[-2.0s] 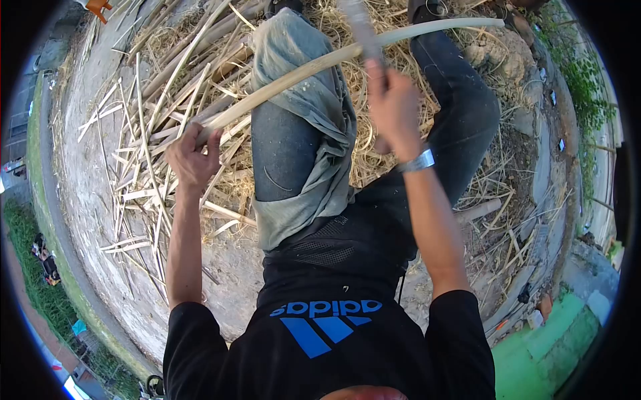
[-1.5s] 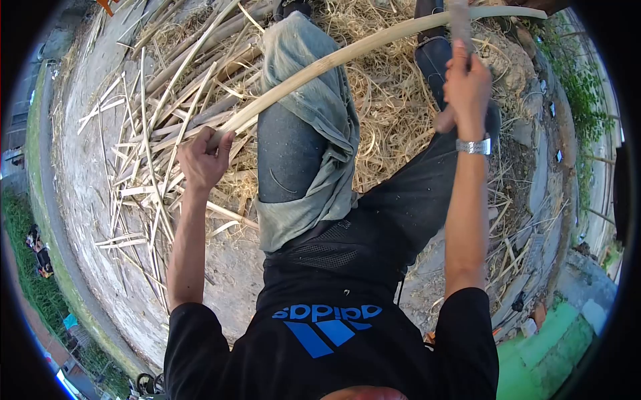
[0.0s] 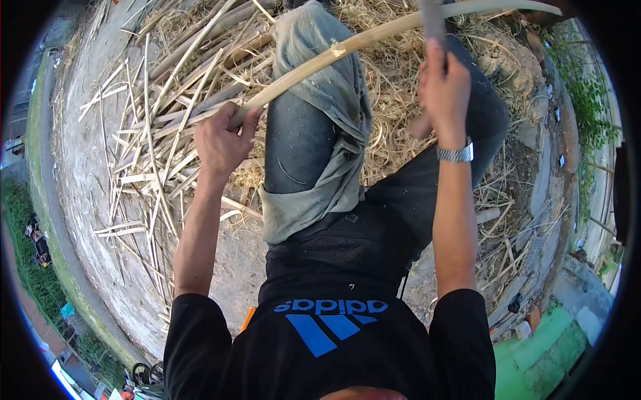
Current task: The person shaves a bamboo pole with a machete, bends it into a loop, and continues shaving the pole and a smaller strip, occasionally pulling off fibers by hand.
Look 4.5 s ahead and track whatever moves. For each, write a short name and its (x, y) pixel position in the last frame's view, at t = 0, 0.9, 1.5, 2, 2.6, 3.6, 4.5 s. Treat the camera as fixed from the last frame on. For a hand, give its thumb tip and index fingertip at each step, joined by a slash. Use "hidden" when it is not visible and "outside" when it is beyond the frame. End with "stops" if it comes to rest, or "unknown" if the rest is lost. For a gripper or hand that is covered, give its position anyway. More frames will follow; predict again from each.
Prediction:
machete: (434, 25) (300, 25) (344, 17) (519, 36) (424, 23) (287, 66) outside
long bamboo strip: (356, 42) (357, 50) (353, 42) outside (257, 73) (320, 37) (307, 67)
left hand: (260, 107)/(240, 117) (264, 99)/(241, 112) (265, 102)/(246, 116) (400, 110)/(393, 98) (226, 78)/(214, 58) (275, 117)/(267, 137) (256, 148)/(247, 167)
right hand: (427, 42)/(418, 71) (342, 69)/(356, 90) (368, 70)/(381, 91) (454, 93)/(455, 62) (425, 118)/(443, 113) (346, 122)/(377, 116) (365, 41)/(393, 59)

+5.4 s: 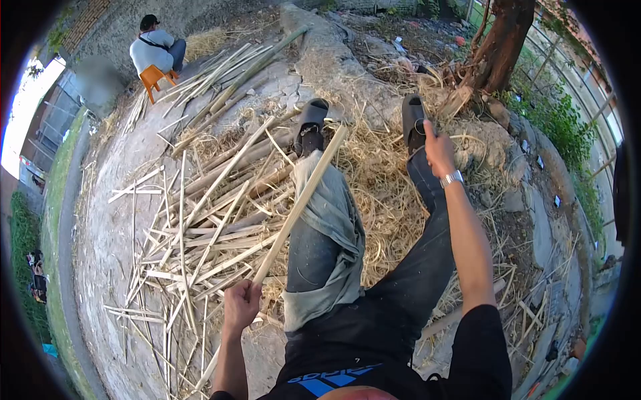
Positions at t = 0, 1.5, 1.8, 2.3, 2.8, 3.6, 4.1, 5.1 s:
machete: (421, 108) (316, 172) (361, 134) (412, 116) (294, 200) (329, 139) (364, 120) (420, 69)
long bamboo strip: (285, 232) (288, 268) (277, 270) (270, 258) (310, 223) (302, 228) (286, 251) (284, 251)
left hand: (258, 280)/(255, 292) (299, 256)/(290, 265) (284, 267)/(276, 274) (263, 268)/(256, 277) (302, 222)/(300, 236) (289, 243)/(284, 259) (271, 270)/(263, 283) (258, 275)/(248, 287)
right hand: (425, 118)/(427, 148) (348, 211)/(366, 220) (384, 171)/(400, 185) (421, 138)/(428, 163) (340, 237)/(363, 239) (355, 179)/(374, 187) (384, 155)/(395, 171) (396, 137)/(411, 145)

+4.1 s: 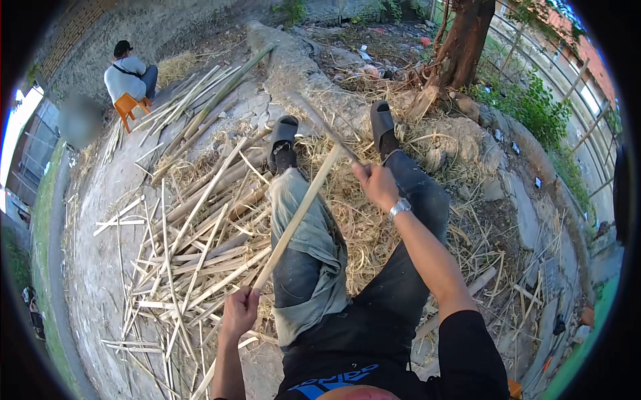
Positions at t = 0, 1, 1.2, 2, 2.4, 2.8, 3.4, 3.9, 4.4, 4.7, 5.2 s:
machete: (330, 133) (379, 76) (399, 69) (355, 117) (439, 156) (380, 125) (248, 249) (260, 241) (266, 230) (278, 184) (374, 117)
long bamboo strip: (268, 268) (266, 268) (269, 264) (136, 251) (326, 247) (314, 228) (293, 210) (301, 207) (295, 226) (286, 238) (282, 235)
left hand: (256, 288)/(250, 301) (244, 294)/(236, 307) (243, 296)/(237, 308) (110, 270)/(122, 252) (311, 261)/(323, 253) (263, 271)/(259, 274) (278, 263)/(269, 266) (288, 268)/(278, 277) (262, 306)/(254, 312) (251, 318)/(243, 324) (226, 334)/(219, 338)
right hand: (353, 165)/(366, 179) (363, 146)/(377, 152) (383, 140)/(395, 146) (348, 223)/(354, 213) (359, 214)/(377, 218) (342, 193)/(357, 199) (294, 270)/(319, 261) (306, 241)/(329, 238) (312, 231)/(336, 228) (313, 207)/(336, 209) (376, 116)/(393, 138)

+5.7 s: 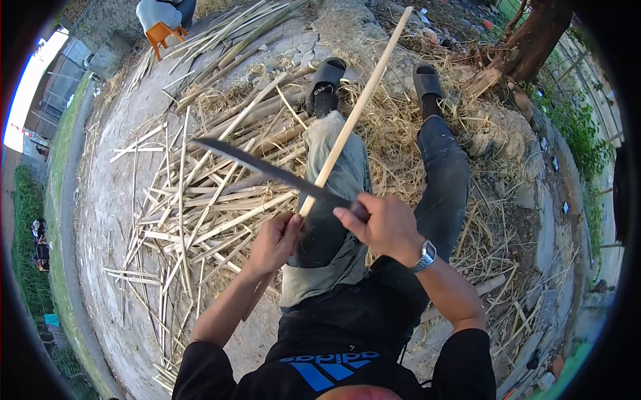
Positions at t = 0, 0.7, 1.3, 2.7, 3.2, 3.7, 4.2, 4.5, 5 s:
machete: (285, 177) (270, 191) (282, 176) (289, 177) (461, 74) (308, 140) (341, 100) (308, 132) (304, 137)
long bamboo strip: (325, 172) (327, 170) (331, 174) (311, 188) (303, 210) (323, 194) (316, 207) (313, 205) (308, 218)
left hand: (299, 213)/(302, 231) (301, 212)/(298, 232) (314, 202)/(315, 225) (274, 252)/(275, 270) (238, 308)/(238, 322) (292, 252)/(283, 261) (293, 236)/(295, 253) (291, 237)/(291, 254) (285, 255)/(284, 271)
right hand: (340, 210)/(365, 218) (325, 211)/(352, 208) (334, 199)/(362, 200) (331, 197)/(357, 193) (460, 71)/(452, 102) (346, 181)/(364, 191) (366, 144)/(386, 158) (353, 170)/(374, 174) (350, 170)/(375, 176)

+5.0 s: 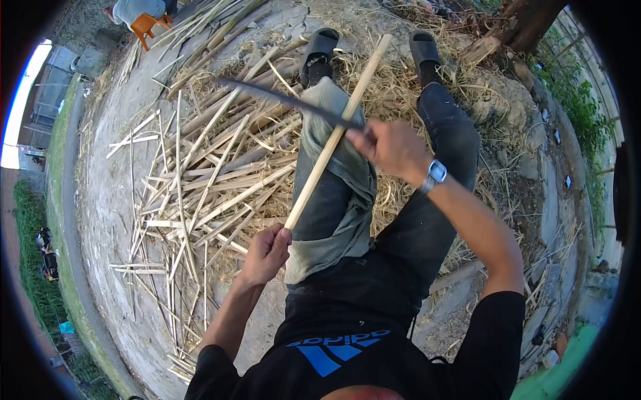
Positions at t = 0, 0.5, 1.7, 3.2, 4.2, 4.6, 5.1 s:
machete: (298, 104) (430, 43) (335, 53) outside (300, 106) (289, 105) (388, 35)
long bamboo strip: (309, 188) (292, 184) (315, 174) (317, 152) (304, 171) (303, 187) (304, 187)
left hand: (286, 229)/(286, 246) (259, 250)/(260, 265) (303, 193)/(298, 211) (270, 224)/(274, 239) (290, 210)/(285, 215) (294, 213)/(288, 219) (286, 220)/(281, 230)
right hand: (349, 135)/(376, 141) (435, 60)/(440, 94) (371, 94)/(390, 117) (393, 47)/(444, 80) (359, 142)/(381, 152) (342, 112)/(368, 117) (404, 77)/(412, 107)

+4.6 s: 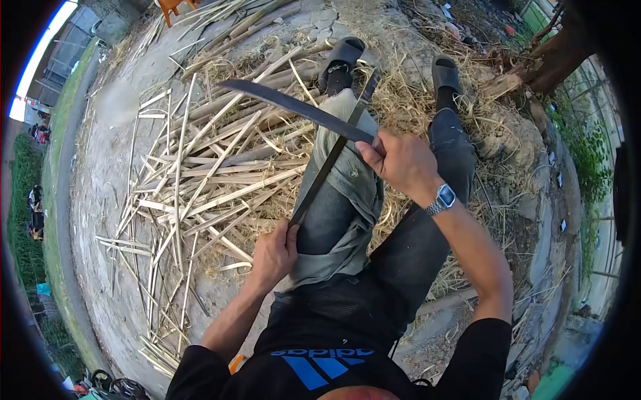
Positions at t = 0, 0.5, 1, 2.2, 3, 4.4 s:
machete: (311, 112) (425, 60) (389, 96) (396, 121) (444, 117) (379, 119)
long bamboo strip: (309, 198) (309, 198) (297, 196) (291, 195) stops
left hand: (296, 224)/(288, 229) (285, 228)/(279, 237) (275, 214)/(263, 221) (273, 208)/(260, 215) (263, 204)/(250, 213) (272, 206)/(257, 220)
right hand: (364, 130)/(388, 139) (434, 107)/(434, 138) (420, 148)/(420, 167) (402, 157)/(404, 184) (450, 155)/(443, 179) (396, 179)/(395, 194)

